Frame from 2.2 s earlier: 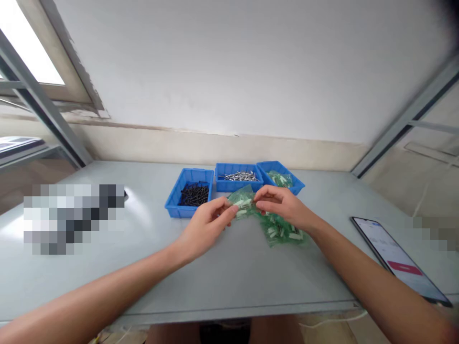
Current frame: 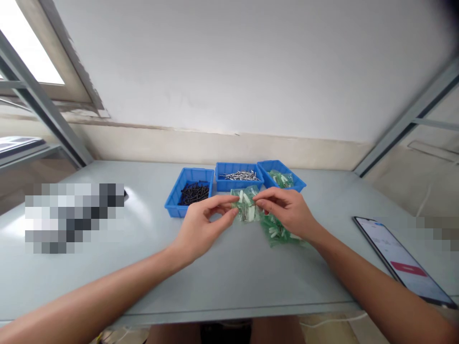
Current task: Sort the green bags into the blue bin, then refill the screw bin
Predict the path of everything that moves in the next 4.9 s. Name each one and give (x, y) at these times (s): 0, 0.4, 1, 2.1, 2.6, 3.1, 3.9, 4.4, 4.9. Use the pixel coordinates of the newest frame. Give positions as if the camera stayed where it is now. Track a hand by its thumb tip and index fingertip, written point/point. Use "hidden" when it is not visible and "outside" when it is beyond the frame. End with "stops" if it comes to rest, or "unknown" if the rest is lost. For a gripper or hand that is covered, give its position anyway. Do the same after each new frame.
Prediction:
left hand: (236, 210)/(239, 200) (235, 208)/(236, 205) (235, 212)/(237, 212) (230, 212)/(235, 213) (238, 219)/(238, 214) (237, 216)/(242, 216) (235, 215)/(239, 213) (235, 215)/(237, 214) (234, 212)/(238, 217)
right hand: (258, 203)/(253, 203) (256, 203)/(252, 204) (258, 204)/(252, 207) (251, 217)/(249, 209) (253, 209)/(251, 210) stops

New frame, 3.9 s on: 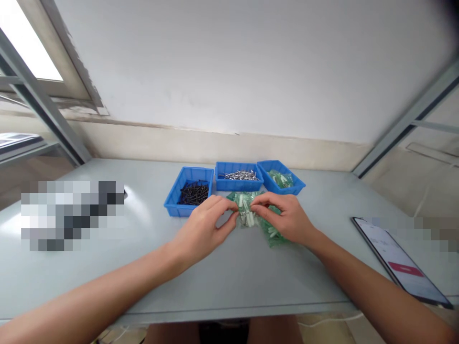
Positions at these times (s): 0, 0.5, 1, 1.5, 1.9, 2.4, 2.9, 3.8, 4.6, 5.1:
small green bag of parts: (247, 210) (246, 212) (245, 212) (243, 211) (247, 212) (247, 212) (247, 213) (249, 208) (246, 208) (256, 195)
left hand: (235, 215)/(239, 214) (235, 215)/(237, 215) (235, 212)/(238, 218) (233, 209)/(236, 212) (240, 214)/(239, 211) (237, 209)/(239, 206) (235, 210)/(233, 187) (241, 215)/(243, 206) (237, 209)/(242, 204) (238, 212)/(242, 194)
right hand: (253, 208)/(252, 211) (251, 209)/(250, 213) (252, 209)/(249, 212) (252, 213)/(247, 209) (254, 208)/(249, 208) (255, 205)/(249, 206) (255, 204)/(248, 198) (258, 201)/(252, 189) (256, 208)/(252, 208) (267, 189)/(260, 177)

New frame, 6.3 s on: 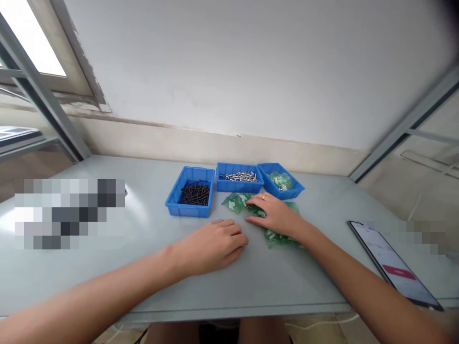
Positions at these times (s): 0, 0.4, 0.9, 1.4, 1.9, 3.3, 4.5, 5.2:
small green bag of parts: (248, 204) (250, 194) (249, 205) (240, 202) (245, 204) (248, 214) stops
left hand: (242, 249)/(241, 252) (242, 237)/(248, 236) (239, 197)/(247, 213) (239, 204)/(236, 195) (241, 208)/(238, 202) (238, 208)/(243, 209) stops
right hand: (248, 218)/(246, 205) (263, 193)/(258, 195) (260, 201)/(259, 202) (257, 200)/(248, 196) (254, 214)/(249, 197) (256, 207)/(250, 206) (260, 208)/(249, 213) (252, 212)/(247, 210)

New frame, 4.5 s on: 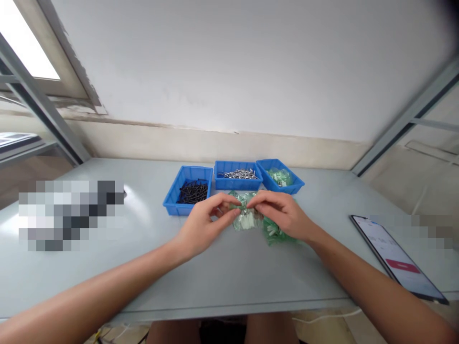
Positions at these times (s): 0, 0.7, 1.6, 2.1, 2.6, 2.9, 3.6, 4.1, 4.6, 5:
small green bag of parts: (245, 212) (243, 211) (244, 205) (244, 203) (243, 202) (238, 200) (243, 205) (243, 203) (280, 177) (278, 177)
left hand: (238, 212)/(240, 209) (236, 210)/(238, 208) (235, 212)/(236, 206) (230, 204)/(238, 206) (236, 206)/(231, 188) (238, 212)/(237, 207) (237, 207)/(234, 204) (237, 208)/(239, 208) (236, 233)/(243, 222) (235, 230)/(242, 219)
right hand: (257, 207)/(246, 212) (249, 211)/(244, 209) (256, 210)/(252, 208) (264, 208)/(249, 209) (265, 209)/(250, 205) (245, 222)/(238, 199) (247, 207)/(245, 217) (254, 203)/(250, 205) (287, 178)/(282, 176) (285, 178)/(281, 174)

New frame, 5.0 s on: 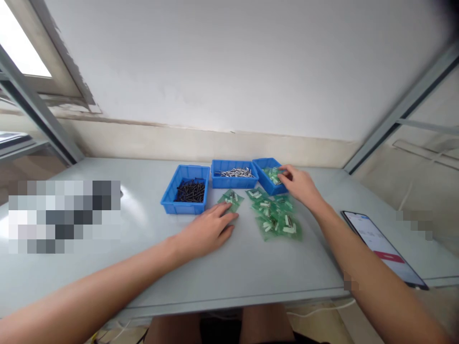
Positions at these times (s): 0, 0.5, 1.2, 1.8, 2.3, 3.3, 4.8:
small green bag of parts: (231, 200) (235, 213) (240, 222) (238, 222) (237, 215) (240, 206) (241, 200)
left hand: (233, 226)/(239, 216) (236, 230)/(239, 225) (241, 240)/(242, 230) (232, 220)/(232, 223) (232, 210)/(236, 212) (235, 206)/(234, 205) (233, 198)/(227, 218)
right hand: (281, 175)/(277, 171) (279, 171)/(276, 169) (250, 206)/(242, 209) (243, 221)/(239, 214) (242, 215)/(234, 207) (244, 209)/(239, 196) (247, 201)/(247, 203)

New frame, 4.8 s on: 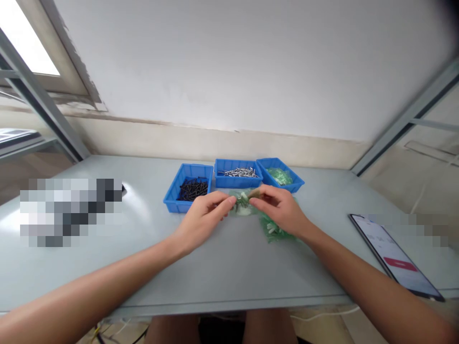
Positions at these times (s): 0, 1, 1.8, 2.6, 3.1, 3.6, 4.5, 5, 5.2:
small green bag of parts: (244, 202) (243, 192) (241, 201) (240, 210) (243, 201) (243, 198) (242, 200) (240, 195) (239, 194)
left hand: (236, 199)/(229, 220) (228, 196)/(229, 177) (243, 213)/(244, 211) (250, 226)/(247, 212) (244, 209)/(240, 209) (237, 200)/(233, 205) (236, 200)/(238, 206) (234, 196)/(233, 196) (234, 198)/(231, 195)
right hand: (250, 202)/(250, 204) (258, 199)/(248, 199) (253, 204)/(251, 193) (254, 204)/(247, 205) (249, 204)/(250, 204) (253, 199)/(253, 204) (251, 201)/(253, 206) (249, 203)/(250, 189) (251, 201)/(254, 192)

